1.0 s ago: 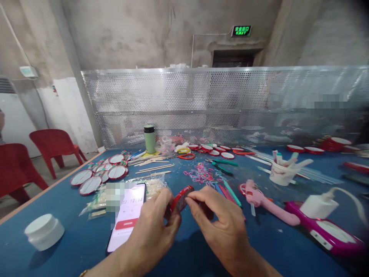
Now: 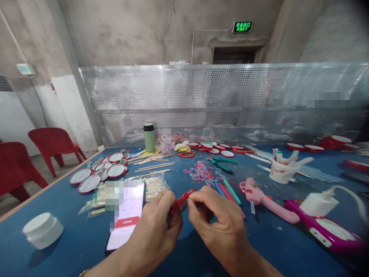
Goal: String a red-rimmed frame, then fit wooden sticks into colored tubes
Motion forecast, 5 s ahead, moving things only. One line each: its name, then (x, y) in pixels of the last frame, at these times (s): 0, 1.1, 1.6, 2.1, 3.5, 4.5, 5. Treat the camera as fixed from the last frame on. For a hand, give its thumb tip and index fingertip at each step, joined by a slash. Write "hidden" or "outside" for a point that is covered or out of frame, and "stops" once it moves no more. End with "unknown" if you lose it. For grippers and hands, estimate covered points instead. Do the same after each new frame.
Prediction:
round red-rimmed frame: (182, 201) (180, 201) (182, 201) (183, 201) (186, 203) (184, 202) (187, 192)
left hand: (173, 210)/(173, 219) (171, 207)/(174, 217) (170, 208)/(174, 218) (171, 207)/(174, 218) (182, 206)/(179, 207) (180, 189)/(179, 194) (191, 212)/(185, 212)
right hand: (194, 200)/(190, 212) (194, 194)/(190, 201) (195, 198)/(194, 209) (197, 199)/(193, 208) (202, 186)/(198, 191) (190, 189)/(191, 202) (192, 183)/(194, 194)

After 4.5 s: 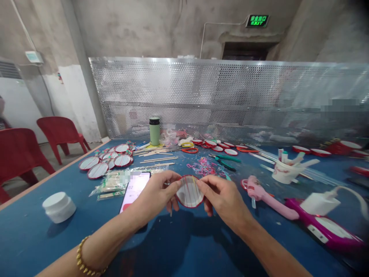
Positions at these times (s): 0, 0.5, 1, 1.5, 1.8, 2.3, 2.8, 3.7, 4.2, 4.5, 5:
round red-rimmed frame: (190, 192) (193, 183) (194, 184) (195, 185) (195, 184) (199, 177) (186, 195) (190, 212) (192, 214) (189, 212) (191, 214)
thin cotton swab: (180, 221) (181, 222) (179, 226) (183, 228) (185, 229) (185, 211) hidden hidden hidden hidden hidden
left hand: (187, 180)/(185, 185) (197, 201)/(191, 201) (199, 202)/(190, 204) (200, 201)/(190, 207) (199, 201)/(191, 205) (192, 189)/(189, 189) (176, 184)/(176, 194) (174, 202)/(179, 197) (181, 205)/(189, 205) (177, 176)/(177, 184) (203, 245)/(201, 203)
right hand: (196, 180)/(196, 192) (198, 175)/(199, 185) (200, 177)/(203, 188) (199, 177)/(201, 189) (198, 177)/(201, 189) (204, 172)/(206, 184) (191, 186)/(196, 196) (209, 170)/(209, 178) (201, 176)/(206, 190) (195, 187)/(198, 197) (202, 183)/(198, 183)

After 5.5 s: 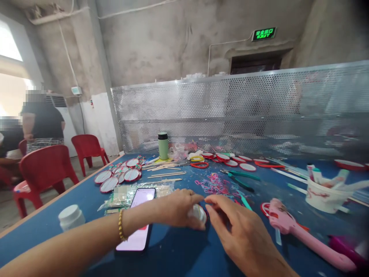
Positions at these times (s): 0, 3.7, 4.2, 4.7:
left hand: (204, 228)/(206, 203) (166, 167)/(165, 163) (168, 166)/(167, 161) (164, 173)/(163, 169)

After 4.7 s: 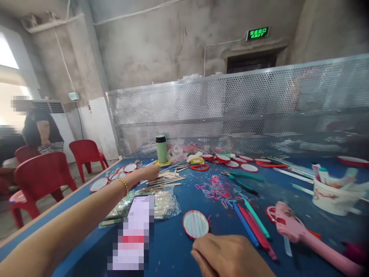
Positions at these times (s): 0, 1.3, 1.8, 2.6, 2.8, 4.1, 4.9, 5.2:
flat wooden stick: hidden (198, 206) (212, 266) outside outside outside (231, 276) (225, 269)
pinkish-red marker pen: (254, 227) (254, 227) (254, 227) (254, 227) (254, 227) (254, 227) (255, 233) (248, 220)
left hand: (163, 177)/(162, 174) (190, 225)/(184, 235) outside outside outside outside outside outside/(234, 276)

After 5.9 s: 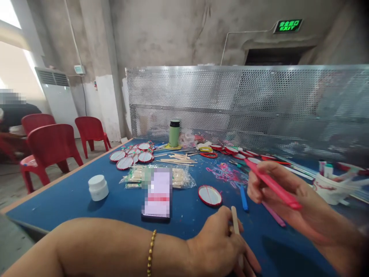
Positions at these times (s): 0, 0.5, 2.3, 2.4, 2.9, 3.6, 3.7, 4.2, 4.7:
flat wooden stick: (236, 227) (234, 229) (238, 242) (242, 244) stops
pinkish-red marker pen: (272, 184) (283, 223) hidden (297, 258) (298, 266) (295, 267) (292, 265) stops
left hand: (248, 247)/(243, 227) (243, 219)/(243, 224) (256, 230)/(256, 244) (258, 229)/(256, 248) (258, 226)/(250, 248) (256, 228)/(252, 252) stops
right hand: (259, 185)/(256, 171) (252, 203)/(247, 198) unknown

